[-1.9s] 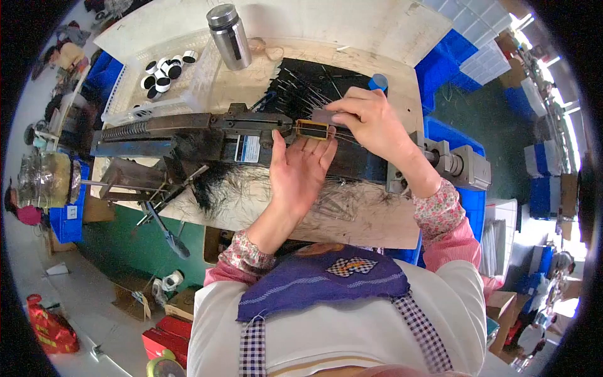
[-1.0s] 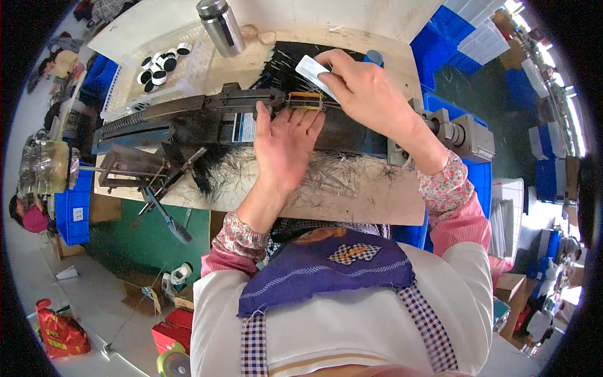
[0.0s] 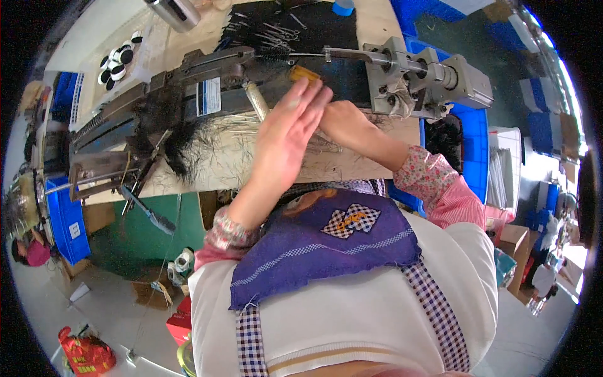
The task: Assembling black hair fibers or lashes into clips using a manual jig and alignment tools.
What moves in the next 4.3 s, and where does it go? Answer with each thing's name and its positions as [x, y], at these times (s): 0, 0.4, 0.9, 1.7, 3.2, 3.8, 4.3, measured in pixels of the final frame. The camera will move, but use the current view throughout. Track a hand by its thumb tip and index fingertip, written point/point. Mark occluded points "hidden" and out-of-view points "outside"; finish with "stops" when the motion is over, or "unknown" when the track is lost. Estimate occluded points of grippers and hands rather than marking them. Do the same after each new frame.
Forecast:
small yellow fiber holder: [303, 74] [307, 79] [307, 79] [307, 79] [307, 79] [313, 73] [390, 89]
small gray card: [319, 94] [330, 114] [321, 99] [301, 71] [253, 63] [334, 60] [410, 72]
silver clamp handle: [256, 100] [256, 100] [228, 99] [183, 100] [246, 104] [239, 108] [239, 108]
blue-handled lever: [158, 221] [134, 240] [156, 222] stops
dark metal sliding clamp: [217, 66] [216, 65] [202, 69] stops
thin wire brush core: [283, 57] [283, 57] [283, 57] [274, 65] hidden hidden hidden
thin wire brush core: hidden hidden hidden [130, 114] hidden [290, 50] [279, 58]
left hand: [287, 101]/[298, 88] [140, 237]/[118, 247] [324, 147]/[287, 86] [146, 120]/[153, 113] [239, 102]/[246, 98] [162, 142]/[175, 139] [318, 53]/[325, 70]
right hand: [321, 123]/[318, 116] [333, 118]/[331, 108] [321, 74]/[321, 65] [320, 63]/[305, 56] [259, 61]/[257, 54] [309, 62]/[321, 56] [387, 71]/[400, 72]

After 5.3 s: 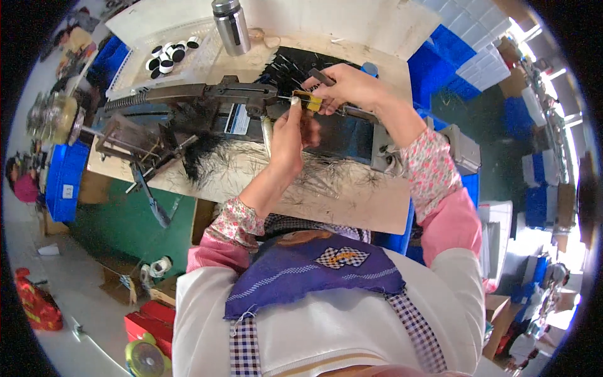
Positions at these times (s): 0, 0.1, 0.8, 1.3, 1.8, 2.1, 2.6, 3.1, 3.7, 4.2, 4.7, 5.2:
small yellow fiber holder: [309, 101] [305, 102] [297, 104] [293, 96] [296, 103] [284, 107] [297, 103] [297, 103] [297, 102] [289, 93] [315, 118] [314, 130]
small gray card: [321, 77] [316, 80] [301, 98] [291, 102] [300, 98] [286, 102] [297, 89] [300, 96] [301, 96] [321, 137] [337, 173] [373, 157]
blue-handled lever: [158, 212] [158, 212] [158, 212] [158, 212] [158, 212] [158, 212] [158, 212] [158, 212] [158, 212] [158, 212] [158, 212] [136, 217]
thin wire brush core: [287, 98] [313, 104] stops
left hand: [295, 102]/[312, 116] [287, 97]/[319, 105] [260, 103]/[302, 99] [262, 99]/[303, 99] [258, 97]/[301, 97] [259, 97]/[299, 97] [257, 100]/[297, 100] [256, 102]/[297, 101] [259, 97]/[296, 100] [257, 95]/[289, 102] [295, 116]/[308, 116] [137, 215]/[112, 208]
right hand: [313, 92]/[308, 93] [309, 96]/[304, 96] [312, 100]/[308, 94] [307, 107]/[300, 101] [312, 98]/[307, 95] [300, 108]/[294, 98] [309, 91]/[304, 84] [314, 96]/[308, 90] [313, 95]/[306, 90] [308, 106]/[307, 96] [341, 177]/[339, 168] [360, 158]/[360, 148]

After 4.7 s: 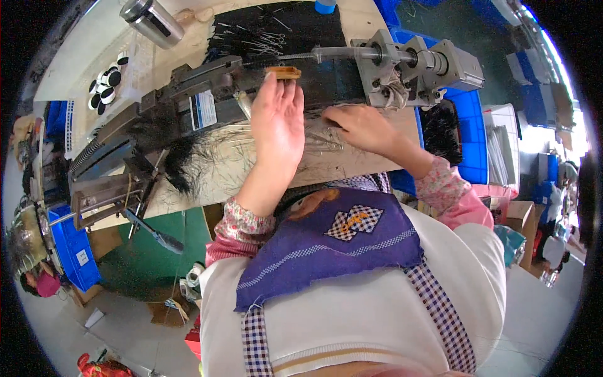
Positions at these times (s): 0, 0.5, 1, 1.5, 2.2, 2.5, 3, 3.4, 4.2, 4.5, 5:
small yellow fiber holder: [284, 73] [288, 85] [288, 85] [288, 85] [288, 85] [288, 85] [288, 85] [288, 85] [344, 117] [366, 127] [261, 58]
small gray card: [330, 121] [366, 94] [322, 75] [277, 61] [269, 57] [264, 55] [242, 65] [243, 68] [351, 104] [375, 108] [276, 41]
silver clamp handle: [244, 105] [244, 105] [244, 105] [244, 105] [244, 105] [244, 105] [176, 127] [241, 117] [235, 113] stops
blue-handled lever: [168, 242] [148, 252] [167, 240] stops
dark metal sliding clamp: [207, 77] [204, 78] [188, 82] stops
thin wire brush core: [283, 57] [283, 57] [283, 57] [259, 52] hidden hidden hidden hidden hidden hidden hidden
thin wire brush core: hidden hidden hidden [261, 87] [323, 62] [258, 55] hidden hidden [268, 62] [270, 59] [241, 65]
left hand: [260, 79]/[274, 73] [148, 247]/[123, 256] [270, 158]/[253, 134] [277, 105]/[290, 108] [314, 74]/[316, 77] [248, 69]/[250, 66] [164, 109]/[184, 113] [262, 108]/[245, 103] [263, 83]/[276, 92] [287, 56]/[297, 68] [258, 65]/[273, 71]
right hand: [335, 124]/[330, 115] [352, 100]/[348, 88] [296, 84]/[293, 76] [294, 58]/[286, 54] [295, 25]/[293, 16] [275, 63]/[272, 54] [250, 64]/[246, 56] [250, 69]/[252, 61] [342, 111]/[351, 101] [367, 119]/[367, 109] [272, 54]/[263, 51]

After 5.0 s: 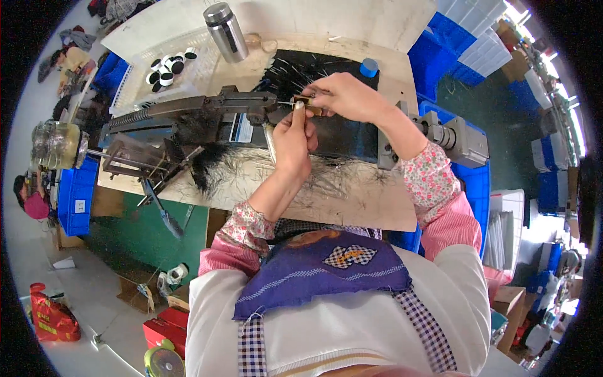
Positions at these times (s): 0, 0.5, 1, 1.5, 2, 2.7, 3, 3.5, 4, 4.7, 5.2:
small yellow fiber holder: [304, 102] [300, 104] [297, 106] [298, 104] [296, 104] [290, 105] [299, 103] [335, 125] stops
small gray card: [320, 91] [328, 68] [301, 102] [305, 98] [299, 97] hidden hidden hidden [384, 168] [352, 100] [326, 124]
silver clamp handle: [270, 141] [270, 141] [270, 141] [270, 141] [270, 141] [270, 141] [270, 141] [270, 141] [270, 141] [270, 141] [227, 129]
blue-handled lever: [171, 223] [171, 223] [171, 223] [171, 223] [171, 223] [171, 223] [171, 223] [171, 223] [149, 234] [172, 221] [172, 221]
thin wire brush core: [286, 103] hidden hidden hidden hidden hidden hidden [315, 107] [315, 107] [315, 107] [302, 111]
left hand: [300, 107]/[310, 116] [263, 96]/[313, 94] [261, 109]/[305, 102] [261, 101]/[305, 99] [259, 100]/[301, 97] [254, 106]/[291, 110] [267, 96]/[295, 102] [310, 154]/[320, 143] [154, 237]/[129, 233] [259, 164]/[267, 163] [191, 138]/[200, 135]
right hand: [314, 101]/[307, 96] [328, 75]/[328, 60] [315, 103]/[312, 99] [322, 99]/[318, 95] [314, 97]/[311, 94] [317, 115]/[313, 102] [321, 109]/[319, 99] [349, 176]/[353, 169] [371, 162]/[372, 161] [352, 105]/[349, 98] [340, 125]/[334, 118]

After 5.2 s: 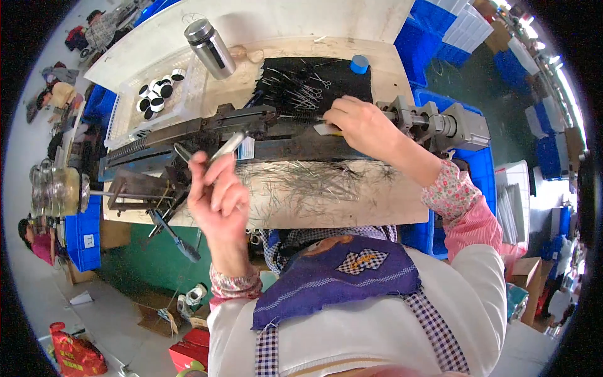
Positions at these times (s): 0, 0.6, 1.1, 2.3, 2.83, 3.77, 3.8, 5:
small yellow fiber holder: [337, 133] [337, 133] hidden [364, 173] [304, 111] [296, 113] stops
small gray card: [326, 128] [329, 112] [280, 112] [365, 162] [344, 140] [299, 99] [304, 97] [298, 103]
silver clamp handle: [227, 148] [281, 154] stops
thin wire brush core: [184, 153] [319, 112] hidden [300, 115] [287, 113] hidden hidden hidden
left hand: [193, 163]/[202, 159] [311, 122]/[308, 120] [245, 153]/[266, 158] [330, 124]/[336, 138] [303, 113]/[313, 123] [259, 120]/[302, 106] [259, 122]/[301, 105] [254, 118]/[296, 110]
right hand: [340, 128]/[333, 122] [330, 122]/[331, 113] [283, 116]/[283, 106] [369, 164]/[371, 157] [314, 103]/[304, 97] [316, 106]/[304, 96] [318, 98]/[309, 89] [309, 103]/[304, 97]

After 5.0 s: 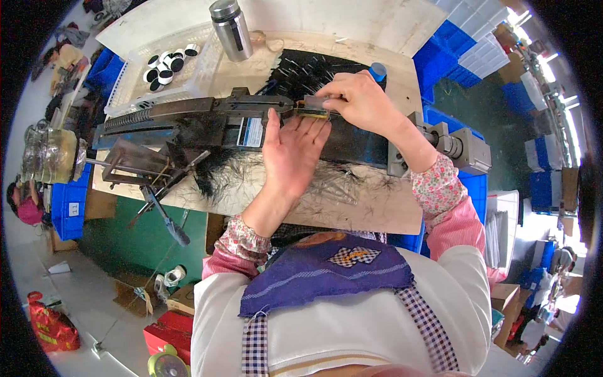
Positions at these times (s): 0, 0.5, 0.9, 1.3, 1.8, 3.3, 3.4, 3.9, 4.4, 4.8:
small yellow fiber holder: [313, 111] [304, 106] [322, 122] [343, 140] [343, 140] [343, 140] [343, 140] [343, 140] hidden hidden
small gray card: [316, 102] [328, 137] [337, 164] [340, 179] [395, 164] [351, 115] [344, 118] [301, 102] [293, 117] [331, 144]
silver clamp handle: [297, 151] [297, 151] [297, 151] [297, 151] [297, 151] [297, 151] [297, 151] [297, 151] [281, 149] [297, 148]
thin wire brush core: hidden hidden hidden hidden hidden [344, 123] [336, 119] [335, 115] [335, 111] [334, 108]
left hand: [270, 109]/[313, 108] [268, 107]/[302, 116] [307, 119]/[315, 121] [284, 206]/[282, 171] [176, 220]/[148, 216] [348, 132]/[343, 133] [333, 124]/[324, 125] [265, 148]/[287, 154] [292, 157]/[286, 153] [191, 160]/[206, 163]
right hand: [326, 103]/[322, 97] [326, 119]/[324, 105] [349, 174]/[346, 158] [351, 180]/[345, 172] [380, 162]/[382, 152] [358, 121]/[355, 111] [353, 120]/[349, 112] [301, 109]/[300, 99] [306, 119]/[299, 108] [339, 145]/[339, 133]

